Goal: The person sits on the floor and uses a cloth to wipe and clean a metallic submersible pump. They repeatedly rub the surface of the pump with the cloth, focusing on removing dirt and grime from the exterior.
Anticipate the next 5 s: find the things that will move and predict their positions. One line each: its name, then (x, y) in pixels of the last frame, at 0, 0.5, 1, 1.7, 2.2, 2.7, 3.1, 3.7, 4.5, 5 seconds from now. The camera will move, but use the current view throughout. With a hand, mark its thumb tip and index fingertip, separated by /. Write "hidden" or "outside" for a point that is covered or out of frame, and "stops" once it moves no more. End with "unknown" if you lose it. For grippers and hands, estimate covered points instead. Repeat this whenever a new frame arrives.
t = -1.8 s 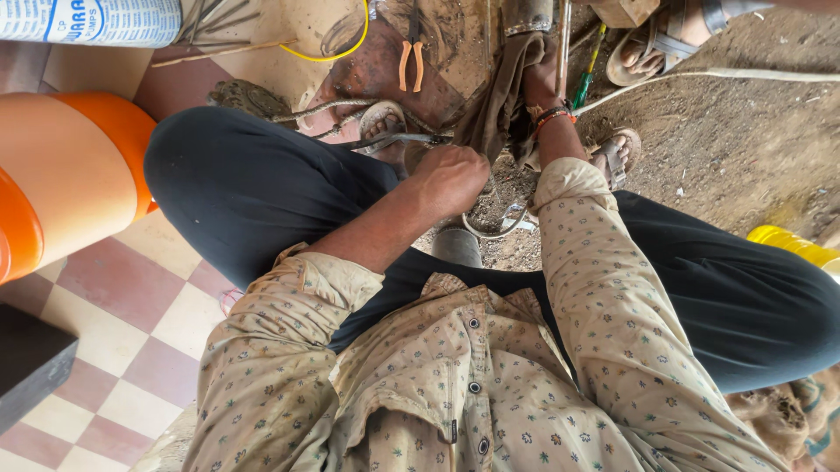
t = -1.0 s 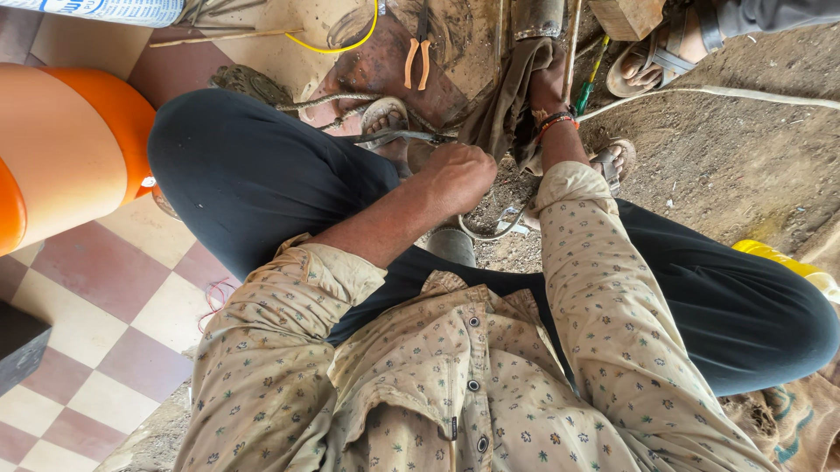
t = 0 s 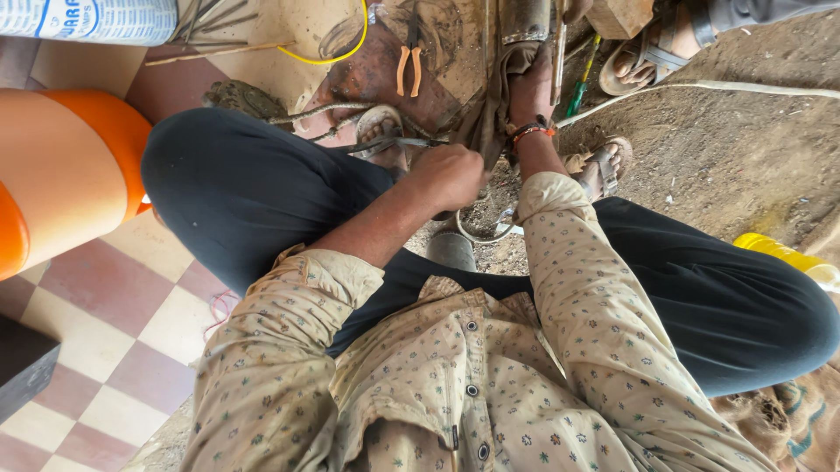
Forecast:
brown cloth rag: (495, 102) (506, 90) (506, 88) (495, 90) stops
metal submersible pump: (526, 21) (524, 25) (517, 21) (511, 16) (507, 18) (501, 14) stops
left hand: (486, 172)/(463, 180) (486, 60)/(487, 68) (481, 51)/(485, 68) (471, 34)/(475, 57) (466, 41)/(471, 60) (463, 41)/(468, 61) (464, 42)/(470, 62) (464, 43)/(470, 63) stops
right hand: (520, 66)/(541, 41) (517, 65)/(532, 50) (515, 63)/(520, 55) (507, 66)/(503, 63) (505, 67)/(507, 64) (500, 62)/(493, 61) (500, 65)/(494, 63) stops

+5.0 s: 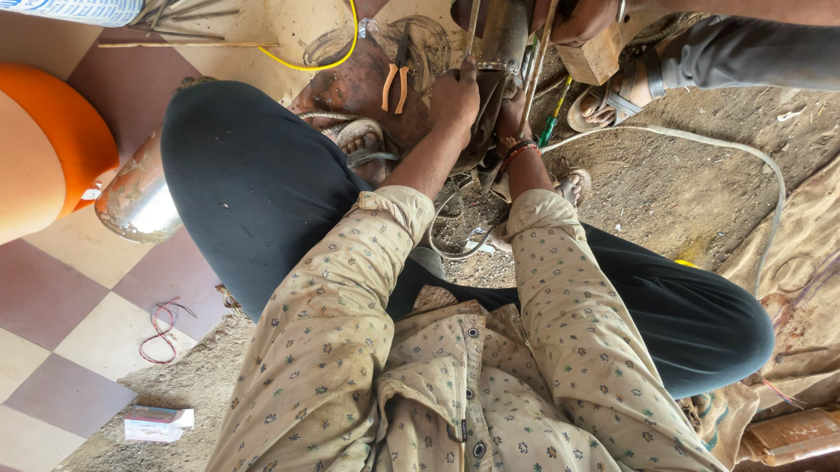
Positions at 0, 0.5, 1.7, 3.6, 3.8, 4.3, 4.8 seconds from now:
brown cloth rag: (488, 108) (489, 111) (489, 112) (498, 118) (508, 112) (512, 109) (515, 108)
metal submersible pump: (503, 38) (503, 42) (502, 50) (507, 33) (511, 34) (520, 30) (528, 31)
left hand: (469, 62)/(466, 80) (470, 65)/(467, 82) (469, 65)/(471, 85) (524, 62)/(501, 62) (525, 66)/(500, 65) (519, 64)/(506, 68) (528, 57)/(513, 65)
right hand: (494, 84)/(491, 80) (496, 86)/(493, 80) (552, 53)/(523, 38) unknown

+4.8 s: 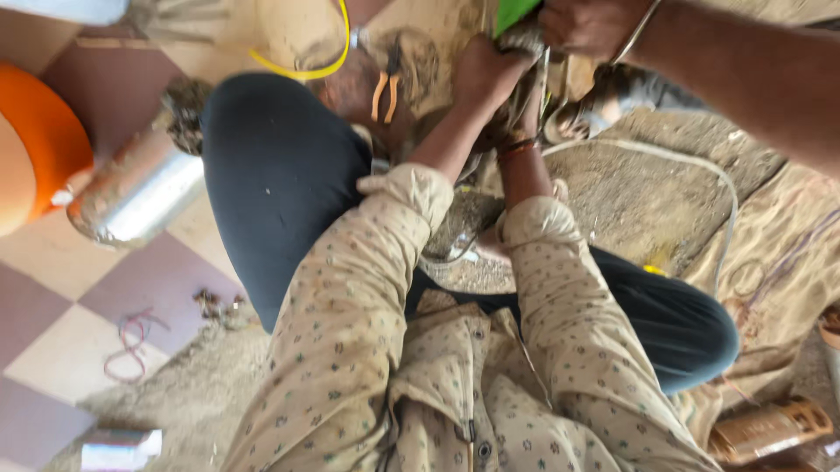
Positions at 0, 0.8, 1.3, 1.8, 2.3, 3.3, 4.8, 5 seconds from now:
left hand: (526, 61)/(509, 67) (519, 68)/(499, 71) (534, 68)/(512, 73) (534, 57)/(517, 79) (534, 63)/(515, 72) (539, 55)/(521, 72) stops
right hand: (560, 26)/(577, 1) (516, 68)/(507, 63) (519, 70)/(508, 81) (521, 88)/(511, 92) (533, 86)/(520, 82) (529, 84)/(519, 84) (527, 73)/(522, 69) (536, 70)/(523, 66)

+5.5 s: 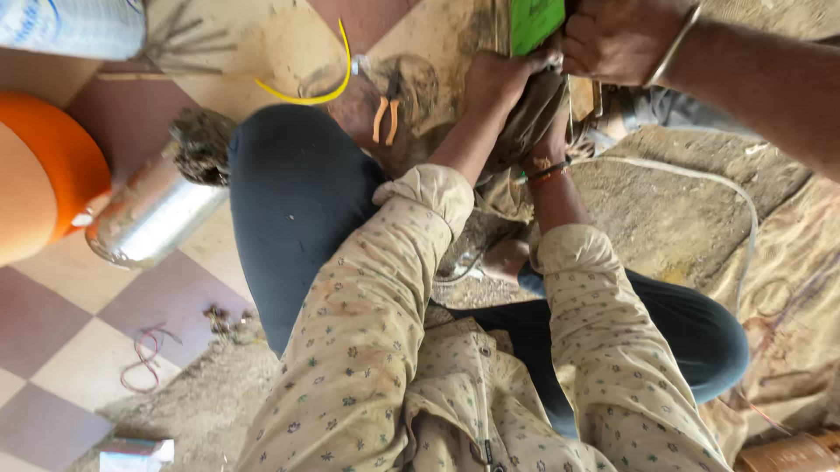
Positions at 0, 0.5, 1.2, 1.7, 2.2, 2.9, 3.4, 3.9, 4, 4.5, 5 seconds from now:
brown cloth rag: (530, 115) (528, 126) (520, 126) (518, 122) (524, 115) (520, 120) (506, 140) (509, 129) (509, 128) (508, 128) (500, 133)
metal submersible pump: (545, 47) (546, 61) (533, 46) (529, 41) (535, 30) (527, 41) (516, 52) (517, 46) (516, 44) (517, 49) (511, 55)
left hand: (546, 55)/(525, 77) (545, 60)/(530, 77) (530, 85)/(519, 93) (529, 81)/(520, 93) (528, 72)/(522, 83) (530, 81)/(520, 94) (521, 90)/(508, 102) stops
right hand: (550, 74)/(534, 72) (546, 83)/(526, 71) (530, 94)/(531, 97) (523, 91)/(526, 96) (532, 85)/(522, 87) (542, 89)/(517, 83) (527, 102)/(509, 97) (523, 103)/(505, 103) (523, 102)/(506, 104) (525, 101)/(506, 102) (517, 104)/(507, 104)

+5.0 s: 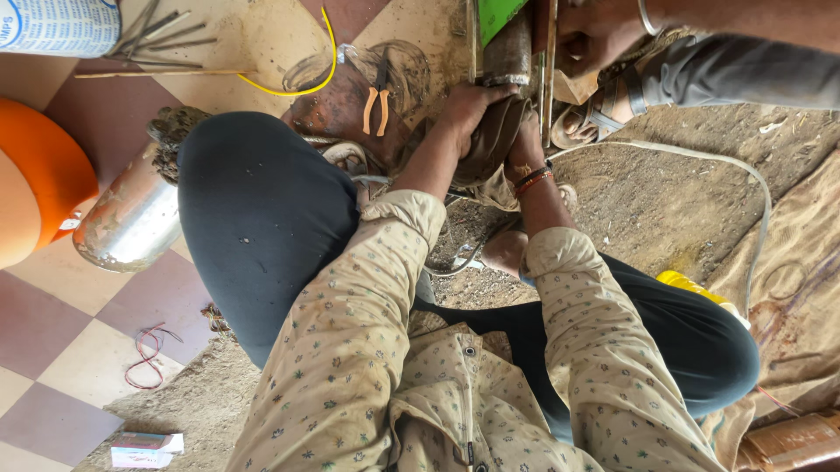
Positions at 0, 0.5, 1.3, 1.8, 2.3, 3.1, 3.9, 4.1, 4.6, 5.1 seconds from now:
brown cloth rag: (496, 135) (496, 137) (498, 132) (505, 133) (501, 141) (503, 141) (508, 131) (513, 130) (513, 121) (516, 116)
metal submersible pump: (507, 55) (508, 60) (514, 51) (523, 53) (516, 61) (519, 56) (526, 51) (533, 57) (536, 42) (531, 29)
left hand: (511, 91)/(506, 99) (509, 92)/(506, 103) (510, 85)/(516, 94) (525, 86)/(516, 97) (521, 92)/(513, 95) (517, 92)/(506, 98) (521, 83)/(513, 95) (525, 87)/(517, 97) (524, 78)/(520, 89) (526, 74)/(520, 84)
right hand: (514, 105)/(504, 105) (512, 103)/(501, 106) (517, 101)/(506, 104) (530, 97)/(511, 96) (524, 102)/(512, 98) (522, 103)/(510, 102) (529, 98)/(513, 97) (530, 99)/(515, 101) (532, 92)/(517, 93) (528, 88)/(516, 90)

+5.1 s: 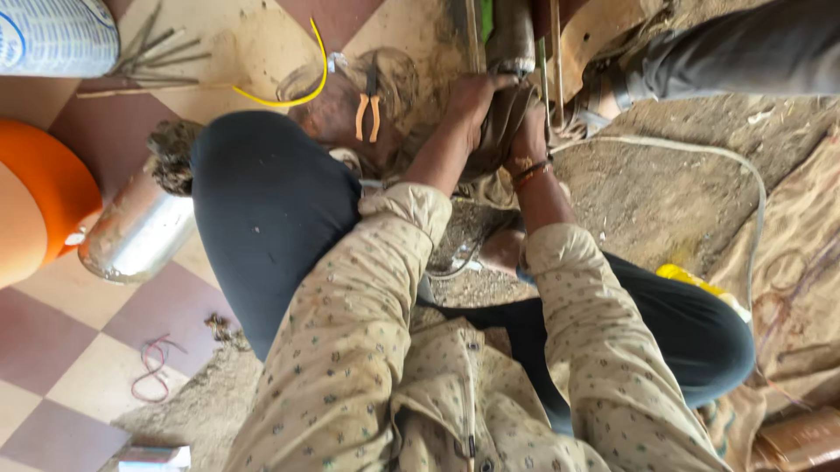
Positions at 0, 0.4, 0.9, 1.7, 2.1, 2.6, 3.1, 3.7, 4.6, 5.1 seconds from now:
brown cloth rag: (504, 121) (502, 120) (505, 130) (515, 129) (516, 123) (515, 123) (519, 136) (521, 132) (527, 122) (526, 121)
metal submersible pump: (511, 37) (507, 37) (513, 45) (518, 47) (517, 46) (518, 50) (529, 70) (526, 72) (524, 45) (524, 38)
left hand: (509, 79)/(506, 90) (508, 86)/(508, 96) (510, 88)/(506, 98) (521, 81)/(511, 96) (522, 77)/(513, 96) (522, 82)/(515, 94) (526, 85)/(521, 96) (532, 85)/(517, 97) (533, 77)/(515, 91) (530, 72)/(517, 87)
right hand: (514, 93)/(502, 96) (521, 96)/(506, 99) (516, 100)/(504, 103) (532, 91)/(509, 83) (535, 85)/(508, 76) (535, 97)/(511, 85) (539, 95)/(511, 88) (541, 97)/(520, 82) (540, 81)/(513, 71) (542, 87)/(517, 73)

